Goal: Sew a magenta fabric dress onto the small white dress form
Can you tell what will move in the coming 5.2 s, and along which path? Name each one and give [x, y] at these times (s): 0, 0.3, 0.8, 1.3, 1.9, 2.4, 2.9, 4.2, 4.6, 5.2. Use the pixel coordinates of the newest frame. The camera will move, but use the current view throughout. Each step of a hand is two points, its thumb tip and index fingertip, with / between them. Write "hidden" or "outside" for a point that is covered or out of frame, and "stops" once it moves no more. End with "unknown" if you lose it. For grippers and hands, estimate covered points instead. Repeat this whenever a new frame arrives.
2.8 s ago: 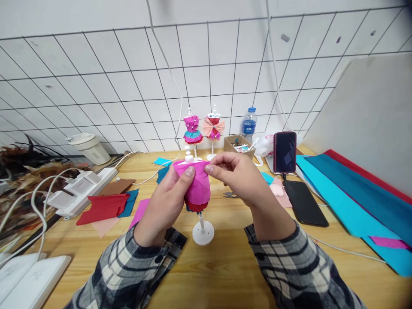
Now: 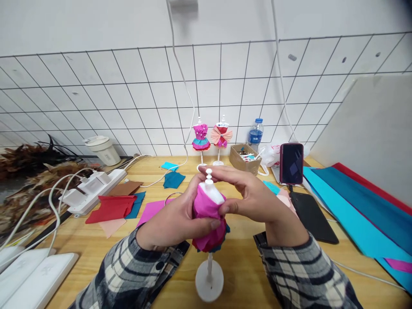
small white dress form with layered skirt: [209, 228] [211, 226] [211, 200] [211, 208] [213, 214] [215, 214] [215, 214] [215, 211] [215, 210] [213, 224]
magenta fabric bodice piece: [209, 215] [210, 212] [211, 191] [223, 204] [225, 213] [228, 213] [227, 211] [229, 207] [228, 208] [231, 227]
left hand: [222, 217]/[216, 181] [226, 221]/[223, 185] [222, 204]/[217, 172] [222, 208]/[226, 197] [223, 219]/[224, 210] [224, 218]/[225, 211] [223, 215]/[224, 211] [221, 210]/[224, 211] [223, 212]/[226, 213] [162, 207]/[164, 199]
right hand: [215, 212]/[201, 174] [217, 207]/[204, 176] [221, 186]/[217, 161] [229, 210]/[232, 193] [234, 220]/[233, 205] [250, 213]/[246, 204] [267, 213]/[266, 214] [249, 208]/[243, 201] [247, 219]/[239, 200] [247, 219]/[236, 204]

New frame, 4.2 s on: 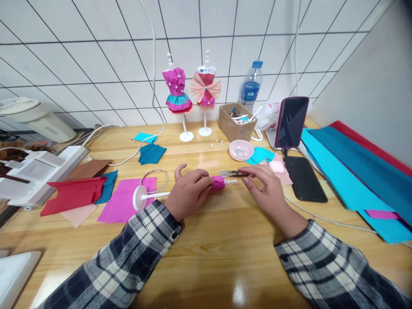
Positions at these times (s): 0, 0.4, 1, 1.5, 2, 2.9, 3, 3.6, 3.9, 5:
small white dress form with layered skirt: [201, 186] [201, 186] [197, 204] stops
magenta fabric bodice piece: [218, 183] [215, 183] [214, 206] stops
thin roll of white tape: [154, 180] [154, 180] [154, 180] [155, 177] [122, 164] [53, 166] [72, 172] [190, 209] [191, 208] [190, 217]
left hand: [208, 185]/[212, 186] [210, 188]/[214, 188] [127, 194]/[131, 182] [147, 186]/[150, 183] [119, 171]/[121, 170] [89, 179]/[87, 157] unknown
right hand: [240, 181]/[234, 173] [238, 191]/[228, 173] [237, 190]/[226, 177] [249, 193]/[229, 173] [253, 192]/[232, 176] [248, 182]/[238, 170] [241, 184]/[235, 173] [205, 226]/[206, 216] [205, 226]/[206, 221] [206, 232]/[204, 224]

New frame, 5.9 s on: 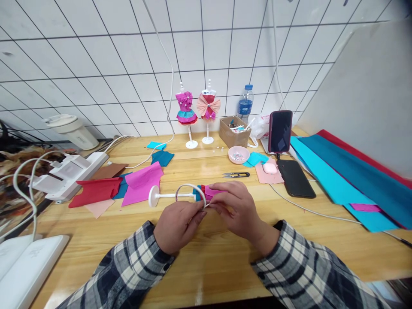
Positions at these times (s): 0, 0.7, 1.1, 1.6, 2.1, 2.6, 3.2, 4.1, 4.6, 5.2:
thin roll of white tape: [191, 197] [134, 167] [139, 179] stops
short strip of double-sided tape: hidden [213, 207] [217, 197] [204, 205] [204, 206] [204, 208] [198, 197] [202, 207] [202, 201] [202, 210]
left hand: [202, 212]/[206, 207] [126, 179]/[136, 173] [149, 180]/[143, 174] [195, 209]/[197, 214] [193, 210]/[194, 219] [195, 212]/[198, 214] [196, 208]/[204, 209] [199, 212]/[204, 212] [198, 209]/[203, 212] [200, 212]/[203, 214]
right hand: [214, 202]/[212, 202] [227, 209]/[220, 213] [227, 193]/[227, 198] [214, 203]/[216, 207] [214, 202]/[217, 208] [212, 204]/[215, 208] [215, 203]/[210, 197] [205, 210]/[203, 211] stops

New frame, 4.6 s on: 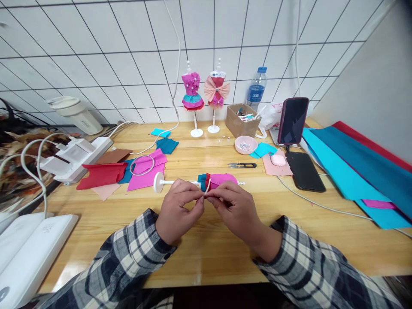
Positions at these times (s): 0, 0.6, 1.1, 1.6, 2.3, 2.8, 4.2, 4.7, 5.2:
short strip of double-sided tape: [207, 189] [207, 198] [210, 200] [207, 193] [186, 181] [189, 166] [200, 176] [213, 171] [214, 195]
white tape backing strip: hidden hidden [213, 195] [221, 183] [243, 115] [258, 108] stops
left hand: [203, 196]/[208, 199] [205, 199]/[208, 201] [206, 204]/[213, 207] [200, 199]/[203, 204] [175, 183]/[173, 190] [180, 167]/[177, 173] [190, 179]/[197, 186] [196, 185]/[196, 198] [204, 193]/[209, 204]
right hand: [210, 198]/[204, 196] [211, 199]/[206, 198] [215, 196]/[216, 197] [229, 180]/[228, 182] [252, 113]/[256, 118] [256, 109]/[251, 106] [203, 176]/[204, 183] [239, 184]/[217, 165] [216, 198]/[211, 191]

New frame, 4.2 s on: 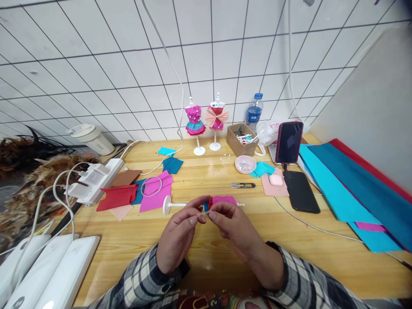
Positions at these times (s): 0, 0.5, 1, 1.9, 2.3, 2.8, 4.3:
short strip of double-sided tape: [205, 213] [216, 208] [217, 229] [240, 241] hidden hidden hidden
left hand: [198, 217]/[203, 223] [202, 222]/[203, 233] [209, 227]/[213, 236] [231, 215]/[231, 193] [227, 205]/[228, 197] [226, 203]/[227, 198] [240, 242]/[239, 234]
right hand: [208, 213]/[209, 216] [238, 220]/[220, 203] [219, 231]/[215, 225] [244, 235]/[259, 194] [245, 222]/[250, 213] [251, 206]/[255, 185] [255, 221]/[250, 211]

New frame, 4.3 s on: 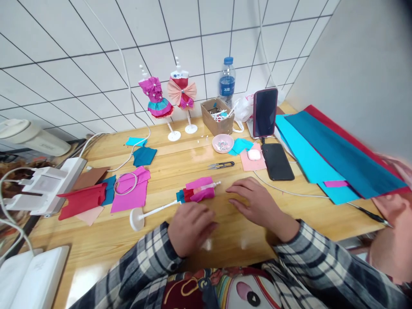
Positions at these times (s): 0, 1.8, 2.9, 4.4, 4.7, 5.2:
left hand: [217, 223]/[216, 215] [154, 190]/[149, 171] [202, 196]/[203, 178] [200, 197]/[208, 190] [200, 197]/[210, 189] [202, 196]/[202, 177]
right hand: [231, 199]/[226, 191] [209, 188]/[209, 187] [204, 171]/[201, 169] [209, 180]/[207, 179] [208, 181]/[207, 180] [210, 181]/[210, 183]

